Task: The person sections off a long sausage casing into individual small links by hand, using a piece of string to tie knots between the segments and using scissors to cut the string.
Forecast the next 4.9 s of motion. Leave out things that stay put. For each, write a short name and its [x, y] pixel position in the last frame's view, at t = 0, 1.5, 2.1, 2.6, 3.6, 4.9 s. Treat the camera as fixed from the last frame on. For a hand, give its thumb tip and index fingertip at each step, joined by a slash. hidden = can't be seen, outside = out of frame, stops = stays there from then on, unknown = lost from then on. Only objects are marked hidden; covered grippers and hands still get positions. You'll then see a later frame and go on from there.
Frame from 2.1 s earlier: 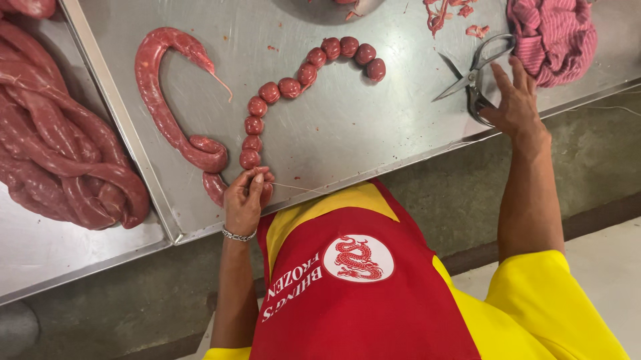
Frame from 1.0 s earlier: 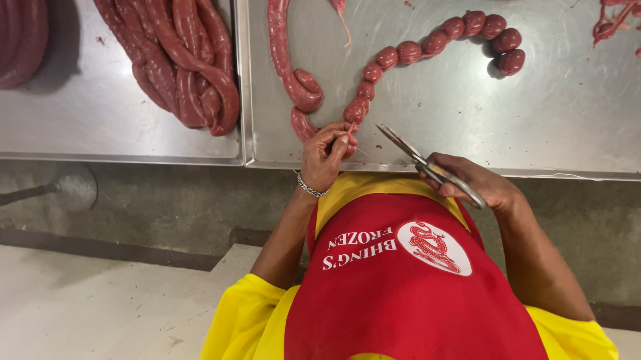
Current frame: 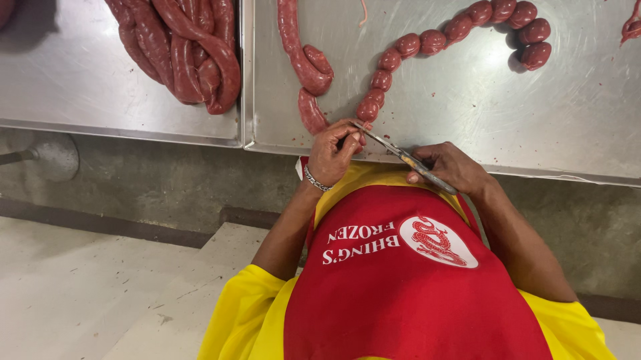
metal scissors with black handles: [409, 160] [600, 144] stops
chain of small tied sausage links: [433, 42] [445, 49] [563, 121] hidden hidden hidden
long red sausage: [302, 66] [306, 51] [305, 41] [299, 30] [282, 58] [289, 56]
thin white string: [571, 177] hidden hidden hidden hidden [407, 169]
left hand: [356, 133]/[369, 129] [367, 146]/[371, 148] [364, 143]/[368, 143] [360, 135]/[367, 135] [359, 119]/[367, 126] [364, 127]/[371, 129]
right hand: [405, 180]/[414, 174] [448, 86]/[454, 43] outside outside [492, 218]/[485, 219] [455, 179]/[450, 175]

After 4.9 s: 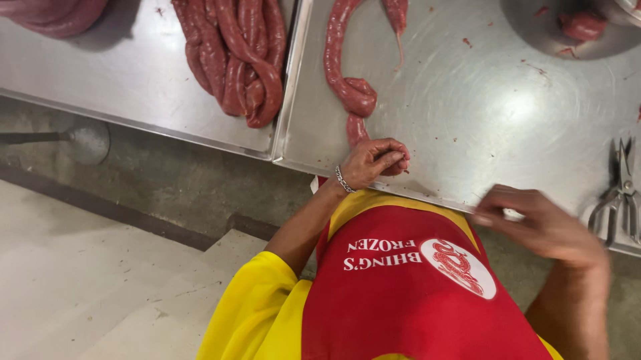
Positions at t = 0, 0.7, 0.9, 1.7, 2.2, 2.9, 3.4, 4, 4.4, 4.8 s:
long red sausage: [339, 82] [334, 84] [331, 77] [325, 75] [331, 66] [342, 52] [334, 97] [346, 113] [334, 112] [315, 115]
thin white string: [441, 196] [415, 168] [416, 145] [408, 154] [441, 157] [536, 153] stops
left hand: [397, 154]/[404, 157] [407, 154]/[414, 143] [402, 151]/[405, 138] [389, 153]/[393, 138] [381, 127]/[386, 132] [365, 99]/[368, 68] [320, 95]/[324, 83] [404, 154]/[410, 135] [383, 156]/[378, 140] [359, 141]/[373, 128]
right hand: [482, 213]/[476, 210] [409, 184]/[407, 171] [423, 144]/[424, 142] [401, 147]/[402, 148] [470, 199]/[461, 199] [474, 181]/[506, 167] [466, 148]/[464, 126] [426, 158]/[434, 149] [429, 164]/[437, 142] [440, 138]/[453, 133]

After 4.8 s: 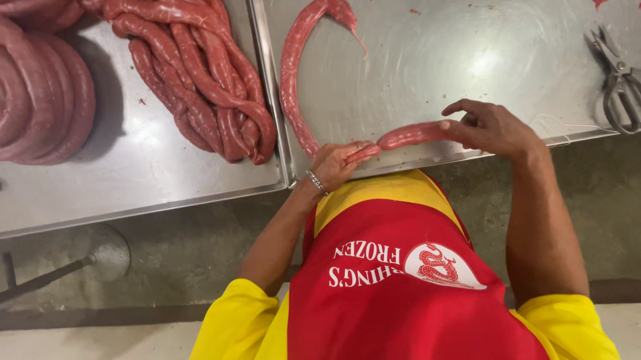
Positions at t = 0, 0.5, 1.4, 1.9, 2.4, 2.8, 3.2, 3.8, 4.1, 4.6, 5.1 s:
long red sausage: [312, 148] [345, 133] [369, 108] [398, 81] [348, 136] [317, 133] [294, 116] [295, 115] [280, 128] [283, 129] [280, 120]
thin white string: [559, 124] [559, 124] [559, 124] [559, 124] [559, 124] [559, 124] [559, 124] [559, 124] [559, 124] [559, 124] [517, 163]
left hand: [364, 158]/[373, 141] [387, 154]/[394, 142] [392, 111]/[392, 114] [408, 99]/[379, 102] [331, 144]/[322, 129] [286, 131]/[284, 127] [346, 156]/[351, 110] [380, 158]/[376, 140] [340, 172]/[330, 164] [388, 169]/[382, 145] [399, 150]/[390, 124]
right hand: [442, 127]/[451, 114] [392, 167]/[385, 133] [389, 129]/[389, 109] [418, 84]/[419, 82] [428, 144]/[433, 136] [406, 164]/[413, 146] [381, 163]/[408, 149] [404, 164]/[416, 150] [415, 167]/[425, 153] [418, 163]/[421, 143] [568, 192]/[557, 196]

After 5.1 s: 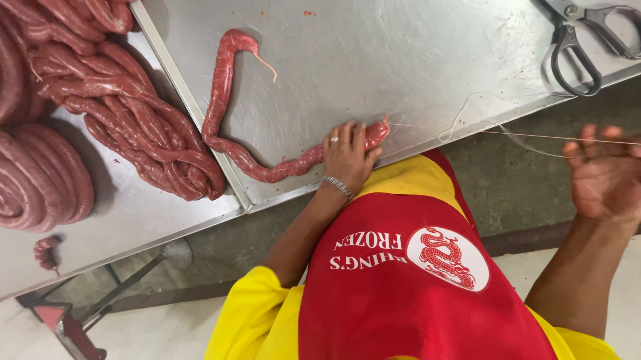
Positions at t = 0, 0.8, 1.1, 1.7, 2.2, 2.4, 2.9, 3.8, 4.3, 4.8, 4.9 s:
long red sausage: [245, 162] [223, 145] [216, 143] [215, 143] [224, 140] [218, 140] [222, 148] [232, 149] [227, 148] [242, 146] [241, 146]
thin white string: [521, 134] [538, 94] [374, 119] [388, 102] [483, 156] [514, 162] [482, 172] [506, 187] [568, 106] [352, 167] [451, 166]
left hand: [378, 148]/[360, 125] [355, 145]/[362, 151] [341, 141]/[355, 136] [351, 118]/[367, 126] [354, 106]/[357, 127] [353, 107]/[357, 125] [333, 106]/[355, 110] [343, 111]/[350, 126] [323, 116]/[339, 120] [337, 110]/[339, 135] [337, 111]/[341, 134]
right hand: [617, 148]/[602, 155] [528, 126]/[562, 100] [414, 149]/[411, 143] [441, 92]/[456, 31] [488, 196]/[482, 190] [463, 210]/[460, 200] [530, 181]/[520, 181] [468, 223]/[464, 216] [528, 144]/[517, 130] [411, 182]/[404, 170] [479, 196]/[470, 183]

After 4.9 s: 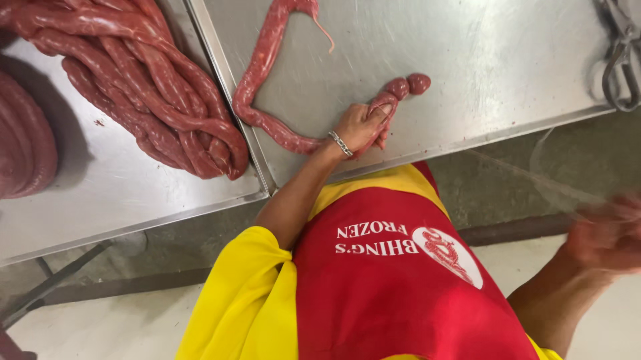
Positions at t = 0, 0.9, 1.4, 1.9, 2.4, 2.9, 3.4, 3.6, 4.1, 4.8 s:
long red sausage: [275, 130] [285, 135] [286, 135] [291, 128] [295, 137] [299, 135] [305, 135] [307, 139] [305, 139] [313, 140]
thin white string: [531, 176] [521, 184] [516, 188] [495, 180] [480, 168] [452, 216] [560, 146] [550, 152] [517, 172] [439, 164]
left hand: [388, 110]/[384, 133] [391, 124]/[395, 126] [395, 116]/[391, 133] [371, 111]/[390, 114] [379, 122]/[374, 139] [377, 119]/[378, 132] [369, 131]/[369, 114] [367, 125]/[364, 126] [368, 116]/[367, 141] [380, 128]/[374, 142]
right hand: [541, 205]/[533, 193] [425, 118]/[421, 89] [556, 194]/[543, 198] [519, 200]/[515, 200] [400, 163]/[384, 132] [483, 235]/[480, 233] [545, 154]/[551, 139] [411, 108]/[406, 70] [537, 203]/[531, 195] [541, 193]/[536, 184]

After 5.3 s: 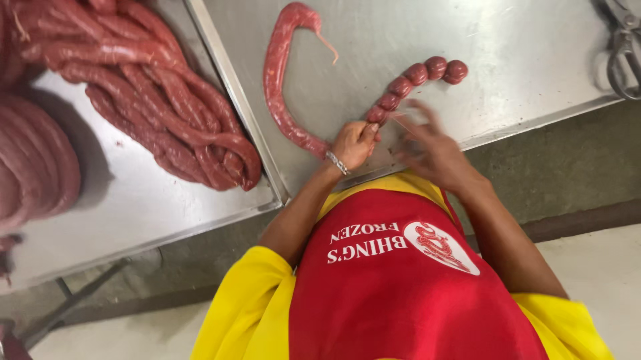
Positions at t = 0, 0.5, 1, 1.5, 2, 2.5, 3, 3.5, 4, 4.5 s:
long red sausage: [319, 148] [326, 149] [332, 150] [324, 148] [322, 147] [325, 149] [335, 152] [330, 149] [336, 140] [332, 141]
thin white string: [521, 135] [452, 128] [394, 122] [440, 160] [463, 196] [468, 162] [529, 157] [416, 165] [469, 167] hidden
left hand: [375, 125]/[375, 140] [389, 129]/[390, 143] [389, 141]/[391, 136] [389, 126]/[392, 139] [383, 120]/[381, 134] [397, 142]/[389, 151] [399, 130]/[405, 127] [393, 115]/[393, 129] [399, 131]/[400, 140] [387, 125]/[394, 139]
right hand: [409, 154]/[398, 121] [447, 130]/[455, 108] [391, 114]/[385, 107] [487, 191]/[484, 181] [503, 243]/[493, 245] [515, 131]/[535, 98] [427, 181]/[407, 146] [495, 241]/[488, 239] [573, 168]/[564, 158] [426, 131]/[413, 79]

